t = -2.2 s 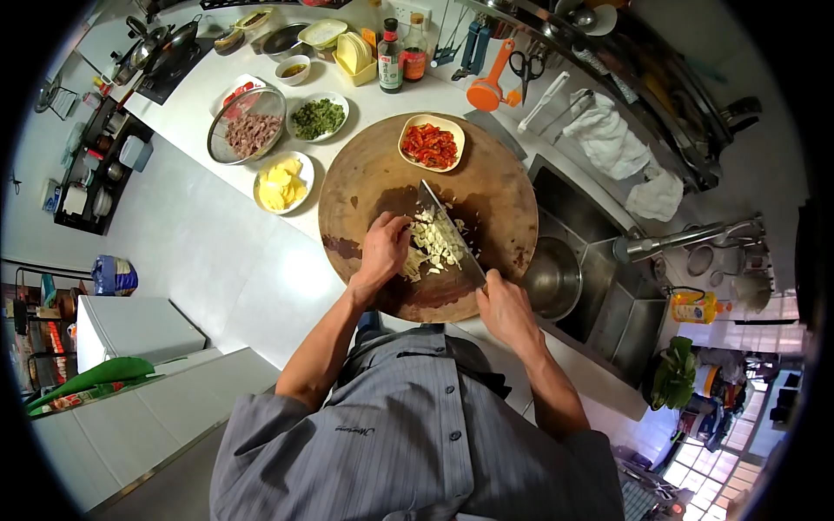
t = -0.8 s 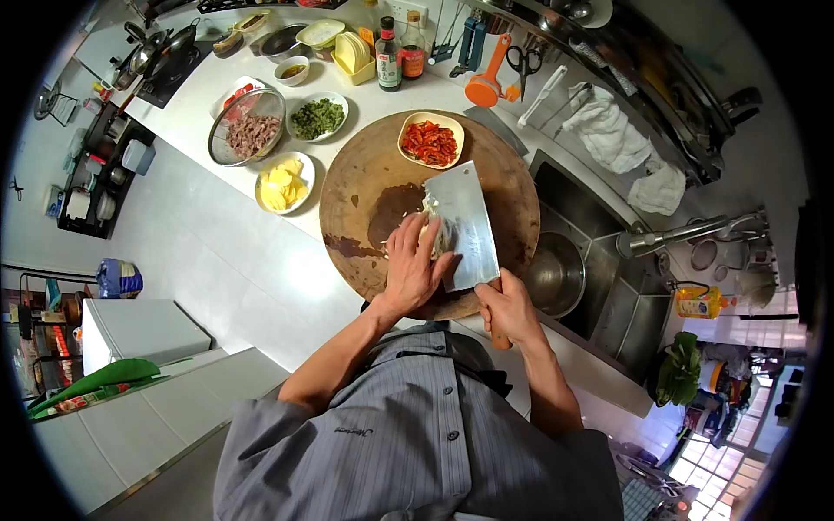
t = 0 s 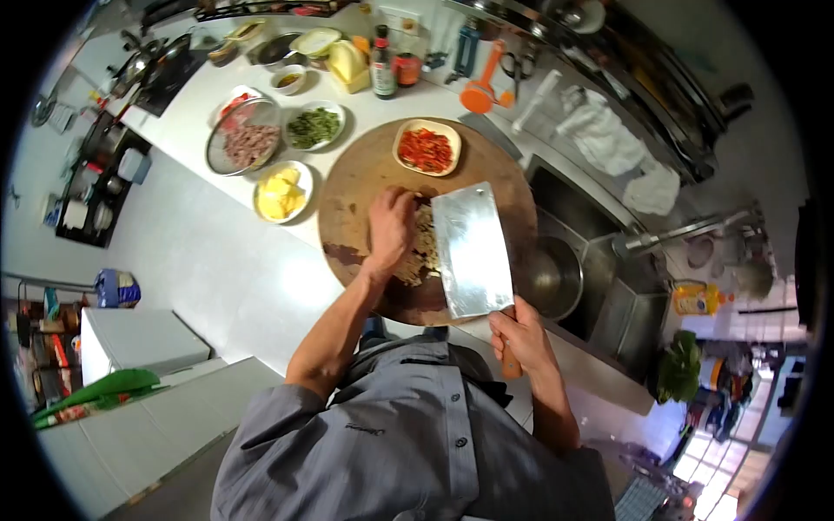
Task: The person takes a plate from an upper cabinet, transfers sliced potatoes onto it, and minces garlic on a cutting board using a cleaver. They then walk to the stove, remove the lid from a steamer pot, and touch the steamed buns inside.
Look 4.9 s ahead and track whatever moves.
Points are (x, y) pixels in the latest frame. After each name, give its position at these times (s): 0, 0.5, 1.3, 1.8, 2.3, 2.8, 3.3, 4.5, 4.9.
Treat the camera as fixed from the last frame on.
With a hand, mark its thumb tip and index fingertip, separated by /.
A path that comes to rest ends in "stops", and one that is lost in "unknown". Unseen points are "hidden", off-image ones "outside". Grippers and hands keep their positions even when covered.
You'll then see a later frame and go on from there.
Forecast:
cleaver with wooden handle: (474, 258) (457, 234) (522, 260) (511, 212) (500, 209) (500, 209) (500, 209) hidden hidden
pile of chopped garlic: (422, 242) (429, 240) (429, 240) (429, 240) (436, 229) (368, 247) (289, 240) hidden hidden
left hand: (417, 205)/(412, 191) (396, 230)/(449, 241) (427, 208)/(438, 212) (421, 222)/(416, 227) (386, 205)/(422, 209) (327, 276)/(338, 254) (202, 294)/(200, 278) (104, 196)/(105, 192) (98, 189)/(100, 185)
right hand: (491, 314)/(491, 308) (484, 284)/(480, 279) (542, 311)/(543, 310) (515, 262)/(523, 239) (430, 274)/(417, 243) (397, 245)/(396, 224) (202, 222)/(197, 206) (120, 167)/(123, 161) (97, 146)/(98, 142)

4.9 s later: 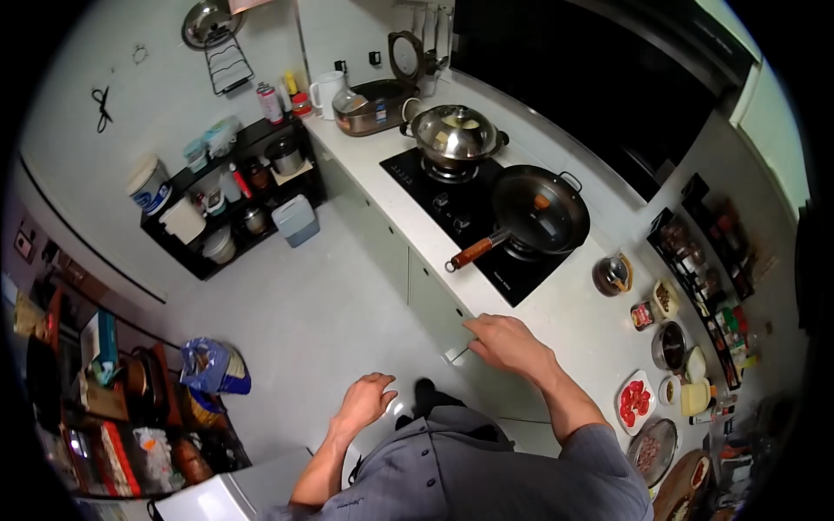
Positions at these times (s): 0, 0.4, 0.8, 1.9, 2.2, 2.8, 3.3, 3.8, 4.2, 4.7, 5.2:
domed steel steamer lid: (455, 132) (455, 132) (455, 132) (502, 107) (548, 148) (580, 312) (535, 345) (539, 326) (547, 322) stops
left hand: (395, 394)/(392, 380) (350, 316)/(348, 306) (366, 243)/(367, 237) (368, 162)/(373, 162) (392, 141)/(397, 140) (409, 176)/(414, 178) (416, 181)/(418, 183) (418, 168)/(421, 168) (443, 139)/(446, 124) (450, 144)/(457, 133) (449, 134)/(460, 123)
right hand: (473, 345)/(471, 330) (426, 242)/(424, 233) (437, 163)/(439, 159) (505, 93)/(507, 92) (556, 127)/(562, 132) (601, 306)/(604, 315) (558, 337)/(564, 344) (562, 314)/(569, 322) (552, 332)/(564, 343) (482, 383)/(492, 391) (461, 362)/(469, 370)

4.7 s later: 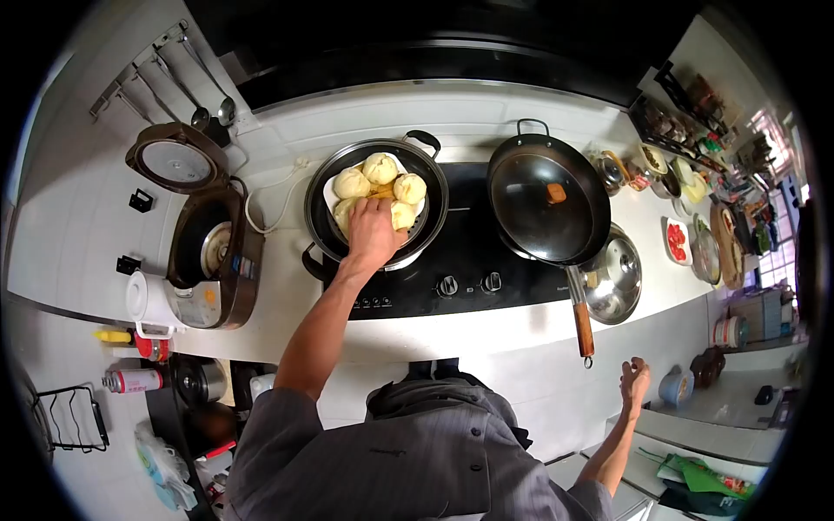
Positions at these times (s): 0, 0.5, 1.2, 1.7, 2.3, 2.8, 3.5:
left hand: (399, 227)/(390, 204) (391, 220)/(387, 190) (536, 267)/(543, 263) (683, 412)/(686, 410) (711, 384)/(713, 382) (731, 366)/(732, 366) (754, 336)/(754, 336)
right hand: (628, 364)/(635, 359) (612, 375)/(617, 370) (620, 408)/(624, 403) (621, 438)/(622, 435) (665, 432)/(662, 433) (647, 430)/(646, 427) (736, 343)/(733, 343)

